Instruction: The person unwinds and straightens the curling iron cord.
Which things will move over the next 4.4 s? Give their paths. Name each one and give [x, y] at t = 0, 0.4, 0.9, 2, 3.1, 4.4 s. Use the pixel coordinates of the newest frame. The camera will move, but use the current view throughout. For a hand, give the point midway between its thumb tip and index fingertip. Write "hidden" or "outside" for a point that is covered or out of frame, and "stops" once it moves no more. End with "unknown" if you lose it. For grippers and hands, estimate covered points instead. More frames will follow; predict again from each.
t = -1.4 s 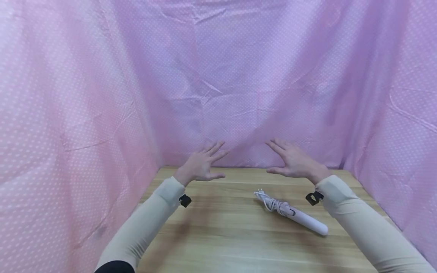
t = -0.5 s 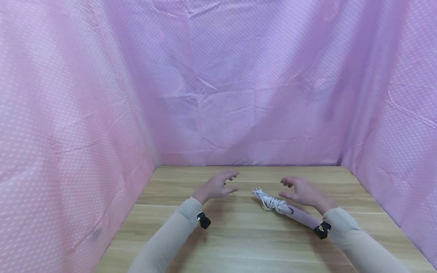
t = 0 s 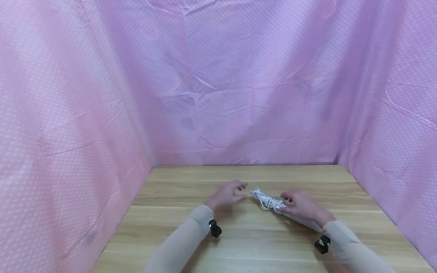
white curling iron with cord: [287, 210] [287, 209] [288, 209] [268, 185] [257, 179] [255, 181]
left hand: [246, 192] [249, 195] [250, 196] [231, 177] [216, 176] [214, 179]
right hand: [280, 206] [281, 210] [285, 214] [267, 190] [255, 183] [254, 185]

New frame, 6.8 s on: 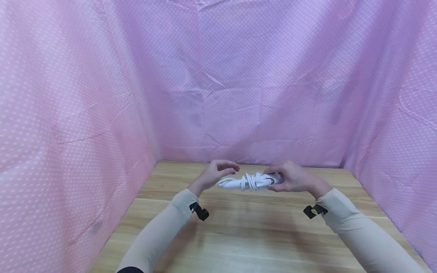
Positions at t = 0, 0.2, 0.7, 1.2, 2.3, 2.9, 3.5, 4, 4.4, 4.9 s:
white curling iron with cord: [266, 180] [264, 182] [267, 183] [271, 188] [283, 177] [281, 191] [288, 182] [292, 171] [296, 175] [304, 172]
left hand: [235, 170] [241, 173] [241, 180] [234, 179] [208, 182] [202, 163] [190, 162] [182, 179] [174, 176] [157, 170]
right hand: [266, 184] [265, 185] [267, 187] [272, 191] [285, 180] [283, 194] [289, 186] [294, 176] [297, 179] [304, 176]

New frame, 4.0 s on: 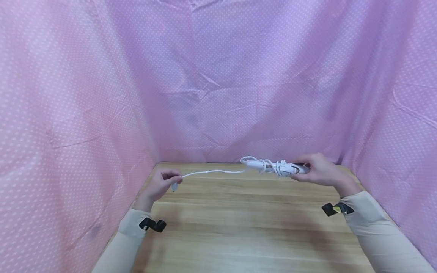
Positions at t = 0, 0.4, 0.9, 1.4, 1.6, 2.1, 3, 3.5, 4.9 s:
white curling iron with cord: [288, 169] [292, 173] [300, 170] [302, 165] [299, 167] [296, 171] [289, 172] [280, 175] [277, 183]
left hand: [179, 180] [171, 177] [154, 172] [162, 189] [164, 200] [168, 196] [218, 168] [251, 161] [267, 170]
right hand: [291, 174] [293, 176] [301, 174] [304, 170] [302, 171] [299, 173] [290, 174] [281, 178] [280, 186]

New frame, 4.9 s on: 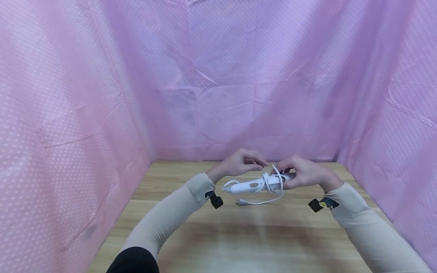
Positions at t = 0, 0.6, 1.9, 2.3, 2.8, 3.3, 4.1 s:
white curling iron with cord: [274, 182] [273, 179] [272, 185] [271, 186] [278, 193] [285, 185] [295, 166]
left hand: [264, 170] [258, 182] [275, 180] [270, 174] [251, 159] [228, 158] [205, 185]
right hand: [278, 186] [275, 183] [273, 189] [272, 190] [282, 197] [286, 188] [296, 170]

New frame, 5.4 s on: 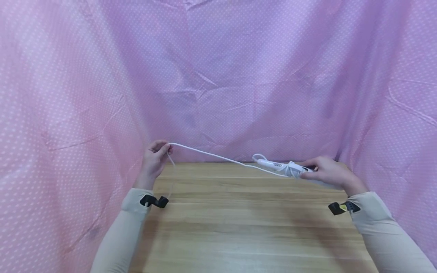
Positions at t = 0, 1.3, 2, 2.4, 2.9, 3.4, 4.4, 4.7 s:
white curling iron with cord: [298, 171] [318, 168] [321, 158] [317, 157] [314, 157] [311, 162] [308, 160] [304, 158]
left hand: [165, 144] [128, 154] [153, 183] [165, 198] [168, 198] [165, 189] [210, 181] [228, 181]
right hand: [298, 173] [322, 171] [326, 163] [322, 162] [319, 162] [315, 166] [310, 163] [307, 162]

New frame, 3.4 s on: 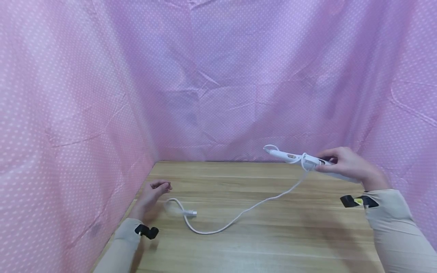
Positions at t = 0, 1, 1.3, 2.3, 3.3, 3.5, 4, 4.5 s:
white curling iron with cord: [311, 162] [308, 160] [304, 158] [300, 158] [297, 172] [297, 176] [303, 170] [306, 160]
left hand: [166, 186] [211, 179] [229, 180] [274, 192] [246, 167] [231, 155] [192, 149] [177, 160]
right hand: [315, 166] [311, 163] [307, 162] [303, 160] [301, 175] [300, 179] [306, 173] [310, 165]

